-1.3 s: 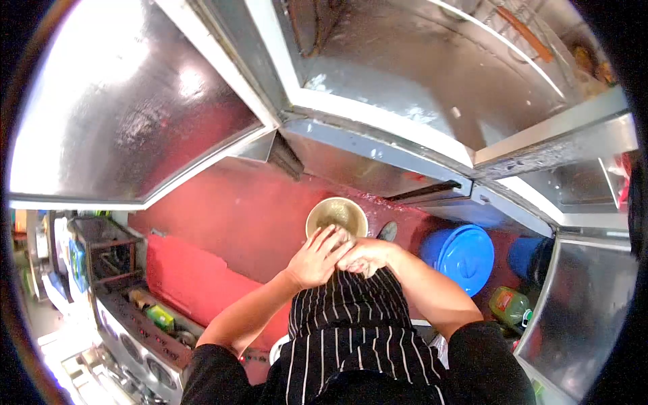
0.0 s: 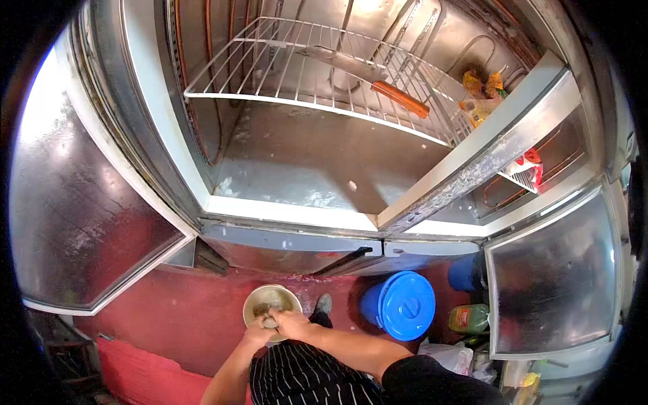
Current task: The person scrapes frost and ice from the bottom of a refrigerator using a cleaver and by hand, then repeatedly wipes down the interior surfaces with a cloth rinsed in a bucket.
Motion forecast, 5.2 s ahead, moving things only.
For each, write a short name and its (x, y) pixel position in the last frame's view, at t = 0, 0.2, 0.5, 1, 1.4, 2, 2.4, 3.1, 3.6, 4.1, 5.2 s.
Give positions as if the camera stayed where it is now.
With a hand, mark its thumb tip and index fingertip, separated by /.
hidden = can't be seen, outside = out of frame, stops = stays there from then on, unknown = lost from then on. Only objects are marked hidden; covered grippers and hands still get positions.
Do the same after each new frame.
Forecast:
beige cleaning cloth: (269, 322) (262, 312) (257, 320) (257, 318) (256, 326) (273, 321) (283, 322) (285, 346) (285, 340) (283, 333) (273, 337)
wet brownish rag: (263, 308) (263, 308) (263, 308) (263, 308) (263, 308) (263, 308) (263, 308) (263, 308) (263, 308) (272, 319) (268, 328)
left hand: (277, 328)/(272, 320) (267, 319)/(267, 317) (254, 319)/(260, 318) (254, 325)/(257, 318) (252, 317)/(253, 311) (256, 318)/(255, 310) (265, 325)/(281, 317) (272, 345)/(279, 339) (277, 341)/(285, 339) (278, 337)/(286, 336) (288, 341)/(266, 329)
right hand: (276, 327)/(275, 315) (265, 324)/(270, 308) (256, 325)/(259, 320) (269, 311)/(266, 304) (264, 322)/(266, 318) (289, 303)/(287, 303) (285, 332)/(280, 329) (293, 323)/(293, 320) (283, 319)/(279, 314) (278, 315)/(277, 310) (277, 341)/(282, 338)

